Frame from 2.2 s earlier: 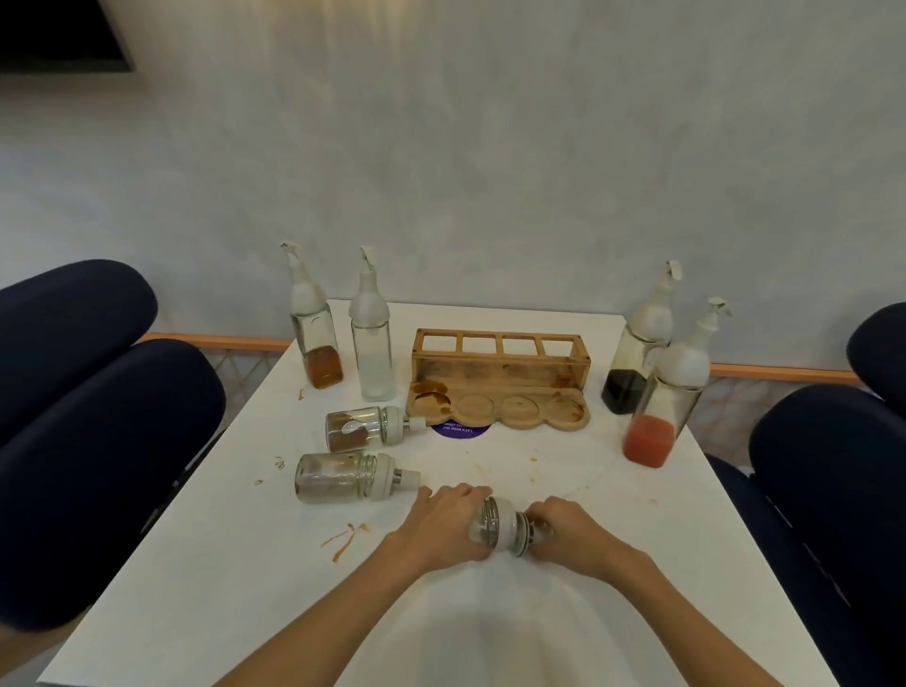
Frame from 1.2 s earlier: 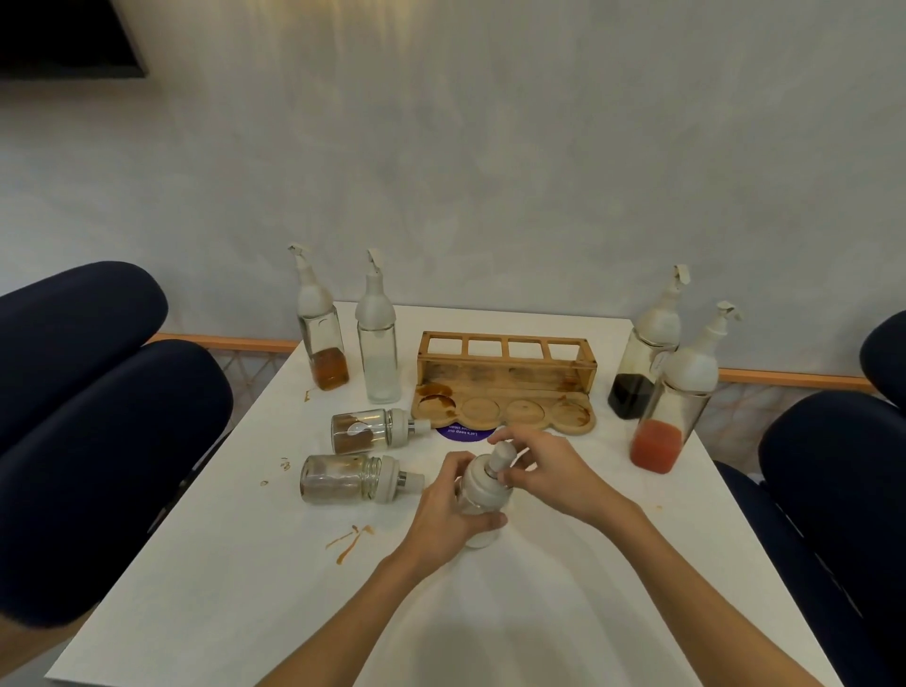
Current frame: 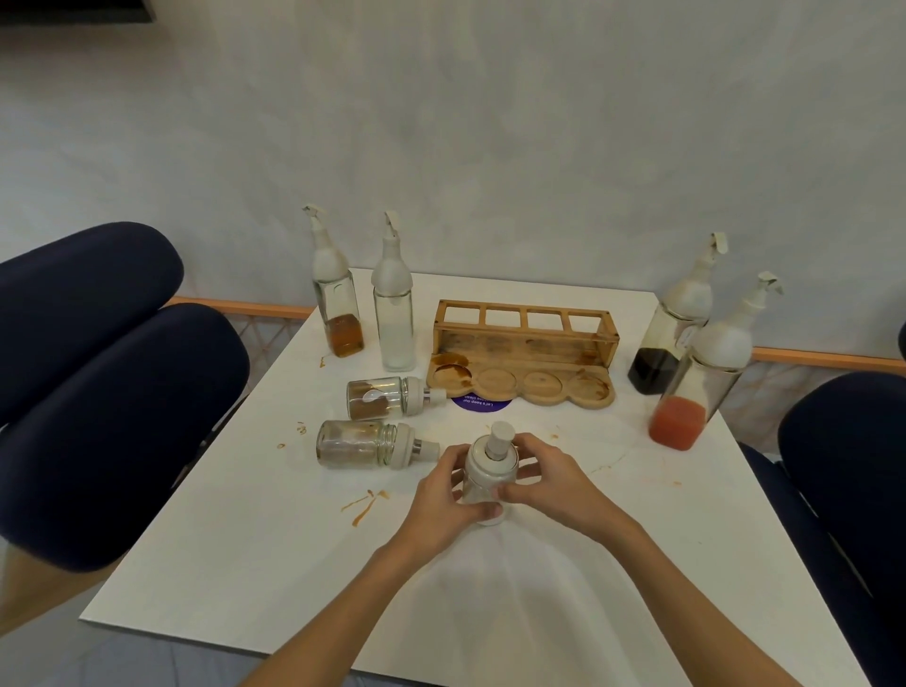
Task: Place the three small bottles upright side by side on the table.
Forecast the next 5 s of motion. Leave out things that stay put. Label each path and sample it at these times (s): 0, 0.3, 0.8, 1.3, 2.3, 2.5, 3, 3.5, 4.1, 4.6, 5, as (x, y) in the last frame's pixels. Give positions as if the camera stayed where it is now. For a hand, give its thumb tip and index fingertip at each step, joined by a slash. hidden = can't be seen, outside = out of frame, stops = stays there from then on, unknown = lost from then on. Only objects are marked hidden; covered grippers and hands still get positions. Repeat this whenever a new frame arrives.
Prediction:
small glass bottle with white contents: (487, 475) (479, 480) (326, 472) (284, 473) stops
small glass bottle with grey-brown powder: (371, 443) (371, 443) (371, 443) (371, 443) (373, 445) (376, 444) (388, 433) (392, 425) (376, 439) (366, 460) (366, 467)
left hand: (504, 509)/(481, 448) (490, 514)/(469, 449) (332, 509)/(324, 449) (260, 515)/(283, 450) (376, 469)/(381, 403) (363, 458)/(374, 407) (391, 453)/(385, 406) (418, 445)/(396, 407) (393, 457)/(366, 417) (383, 484)/(358, 441) (344, 494)/(324, 434)
right hand: (489, 487)/(496, 436) (474, 493)/(483, 440) (319, 491)/(331, 434) (291, 483)/(300, 435) (429, 459)/(428, 425) (435, 456)/(426, 437) (438, 427)/(430, 412) (399, 403)/(420, 357) (374, 459)/(388, 412) (362, 478)/(377, 430) (380, 474)/(394, 422)

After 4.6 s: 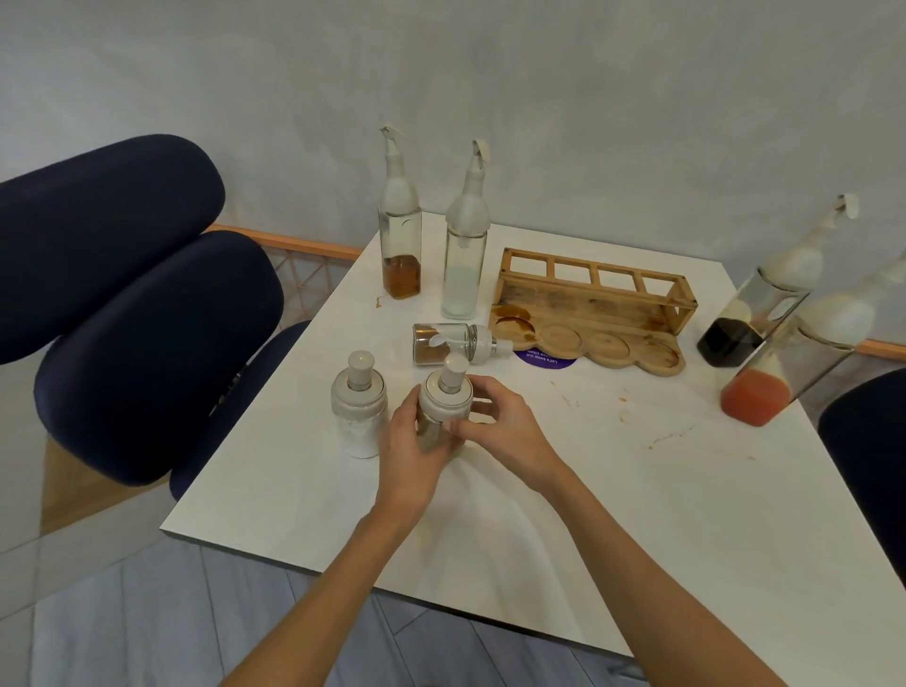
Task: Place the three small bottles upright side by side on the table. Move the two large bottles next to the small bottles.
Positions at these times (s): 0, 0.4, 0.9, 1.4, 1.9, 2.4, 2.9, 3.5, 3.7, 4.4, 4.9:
small glass bottle with brown powder and spoon: (457, 343) (457, 343) (457, 343) (458, 341) (458, 335) (414, 312) (353, 337) (316, 356) (306, 363) stops
left hand: (464, 429)/(439, 384) (432, 436)/(414, 372) (474, 278)/(480, 258) (458, 354)/(456, 320) (452, 354)/(446, 318) (416, 347)/(406, 313) (363, 373)/(358, 332) (332, 392)/(324, 345) (325, 399)/(318, 352) (231, 314)/(229, 269) (387, 205)/(361, 170)
right hand: (443, 422)/(455, 374) (461, 420)/(474, 369) (516, 338)/(519, 315) (498, 345)/(498, 343) (489, 332)/(504, 327) (425, 307)/(433, 293) (366, 336)/(362, 310) (345, 347)/(326, 327) (337, 348)/(314, 332) (390, 291)/(370, 281) (492, 250)/(509, 235)

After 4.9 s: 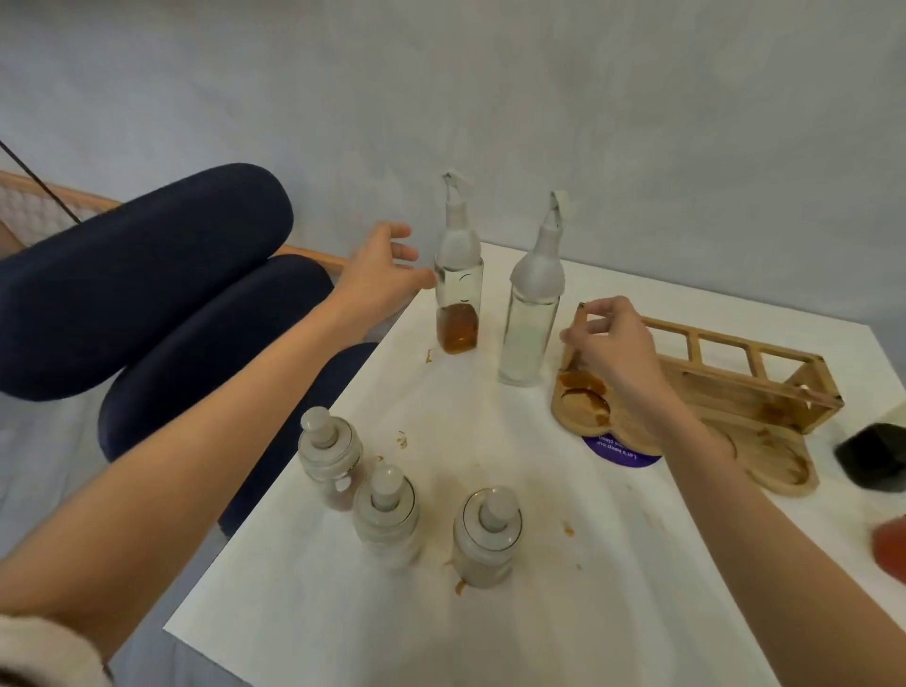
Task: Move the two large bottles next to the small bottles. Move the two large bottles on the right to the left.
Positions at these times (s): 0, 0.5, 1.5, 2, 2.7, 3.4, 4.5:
large bottle with amber liquid: (457, 275) (458, 274) (394, 331) (372, 348) stops
large bottle with clear liquid: (535, 300) (535, 301) (474, 356) (448, 381) (444, 393) stops
large bottle with pink liquid: (892, 547) (892, 547) (892, 547) (892, 547) (892, 547) (892, 547) outside
left hand: (439, 272)/(413, 227) (458, 320)/(436, 277) (399, 385)/(404, 338) (374, 406)/(388, 360) (316, 311)/(306, 253) (797, 370)/(860, 260) outside
right hand: (564, 325)/(587, 306) (499, 334)/(554, 303) (431, 394)/(470, 344) (409, 427)/(437, 370) (504, 390)/(522, 340) outside outside

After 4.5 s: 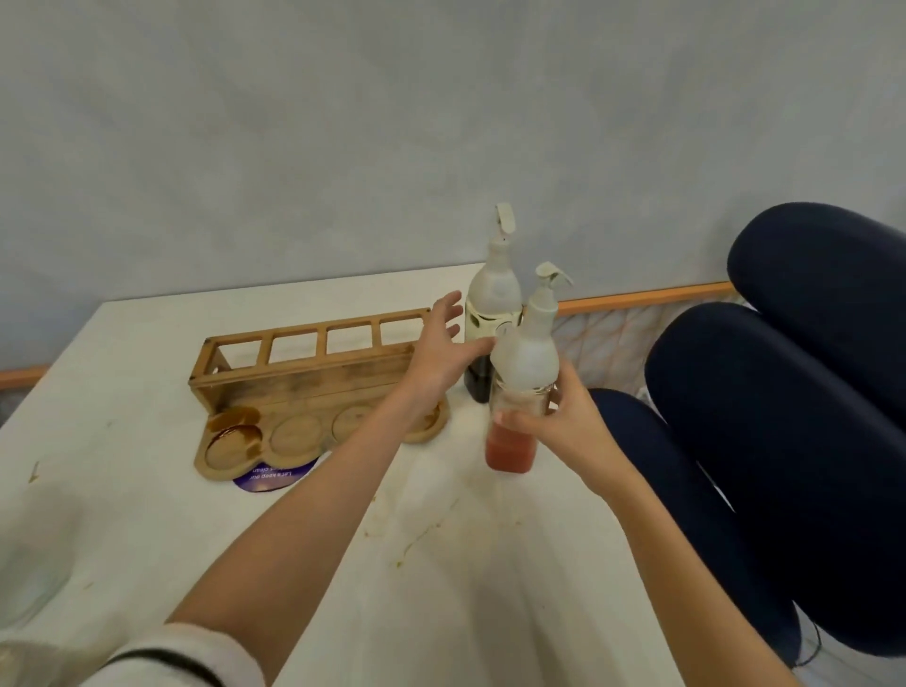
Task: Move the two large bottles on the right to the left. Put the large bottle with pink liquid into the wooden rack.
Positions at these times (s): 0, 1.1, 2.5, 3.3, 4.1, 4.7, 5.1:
large bottle with black liquid: (491, 319) (262, 360) (39, 487) (26, 498) stops
large bottle with pink liquid: (522, 384) (431, 350) (217, 433) (271, 476) (358, 519) (337, 522) (329, 523)
left hand: (499, 337)/(459, 293) (299, 371)/(245, 338) (89, 501)/(3, 478) (183, 599)/(147, 491) (303, 657)/(272, 563) (298, 663)/(284, 554) (293, 665)/(270, 568)
right hand: (496, 413)/(531, 345) (367, 416)/(408, 336) (107, 522)/(168, 412) (157, 603)/(203, 468) (198, 684)/(252, 547) (151, 663)/(190, 532) (143, 662)/(180, 545)

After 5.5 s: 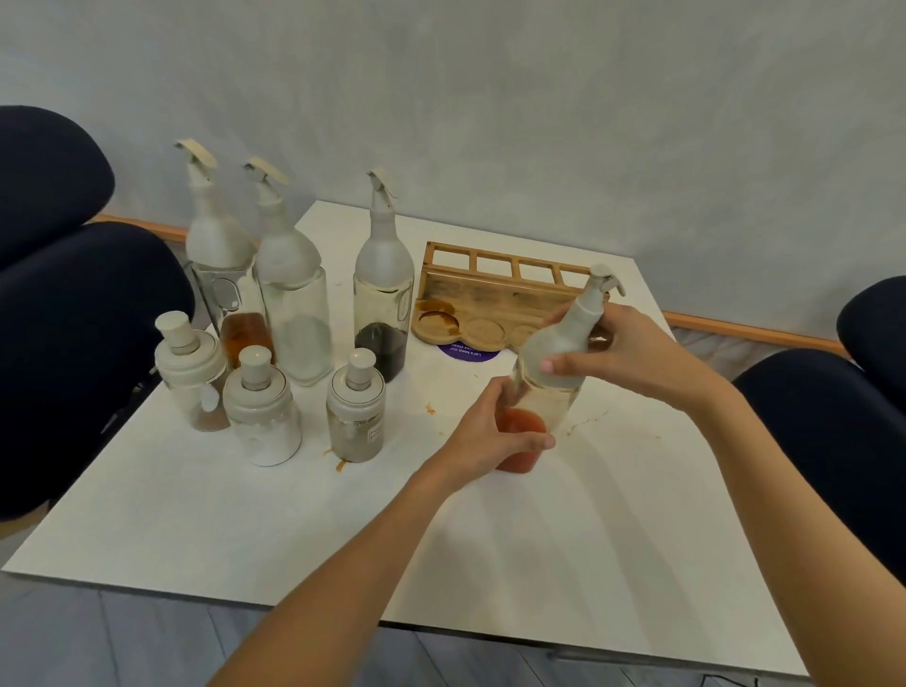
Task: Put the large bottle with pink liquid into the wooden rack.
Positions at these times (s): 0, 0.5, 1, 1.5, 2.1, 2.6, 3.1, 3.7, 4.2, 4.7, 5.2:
left hand: (558, 431)/(525, 382) (559, 432)/(527, 385) (559, 435)/(527, 386) (555, 431)/(521, 382) (567, 433)/(528, 379) (563, 433)/(524, 383) (562, 433)/(527, 382) (561, 435)/(527, 386) (561, 432)/(528, 385) (562, 430)/(524, 386) (543, 442)/(514, 371)
right hand: (546, 358)/(544, 317) (540, 370)/(553, 310) (558, 331)/(570, 307) (538, 377)/(555, 320) (518, 366)/(552, 317) (537, 375)/(557, 308) (538, 385)/(543, 321) (541, 381)/(551, 319) (534, 375)/(547, 329) (524, 376)/(551, 325) (543, 407)/(554, 334)

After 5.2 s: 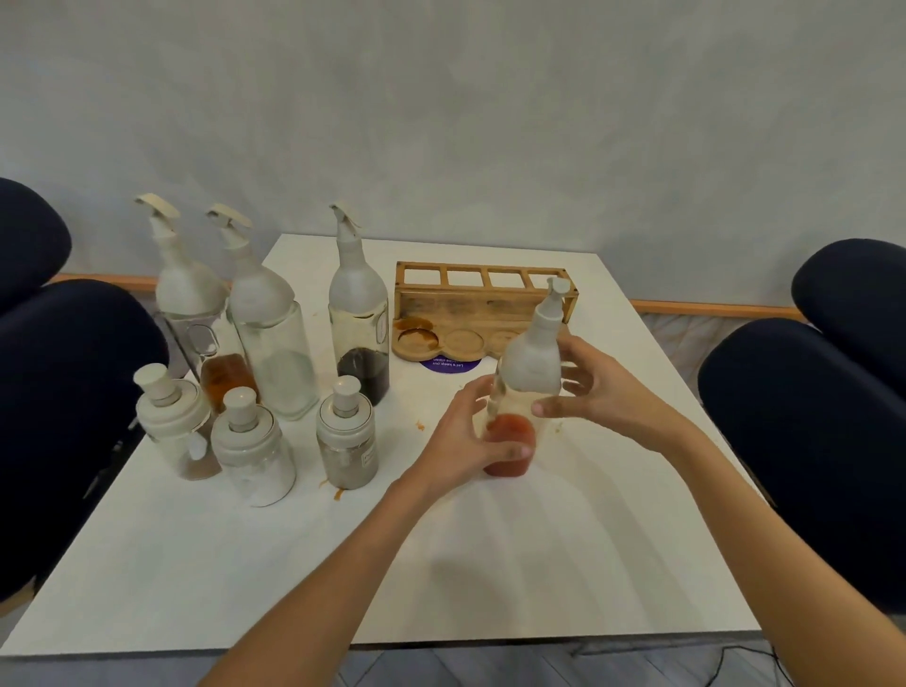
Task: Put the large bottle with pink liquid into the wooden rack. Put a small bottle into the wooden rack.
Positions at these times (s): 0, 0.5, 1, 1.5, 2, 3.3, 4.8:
small glass bottle with grey-brown powder: (347, 435) (347, 435) (347, 435) (347, 435) (347, 435) (347, 435) (406, 448)
large bottle with pink liquid: (527, 388) (555, 355) (585, 208) (566, 223) (556, 244) stops
left hand: (532, 442)/(496, 377) (558, 393)/(538, 340) (586, 241)/(571, 198) (569, 254)/(557, 219) (561, 274)/(546, 242) (530, 276)/(516, 244) (431, 482)/(400, 434)
right hand: (527, 409)/(529, 338) (546, 384)/(548, 326) (582, 230)/(593, 186) (566, 239)/(571, 202) (556, 257)/(557, 229) (563, 273)/(557, 256) (382, 464)/(394, 396)

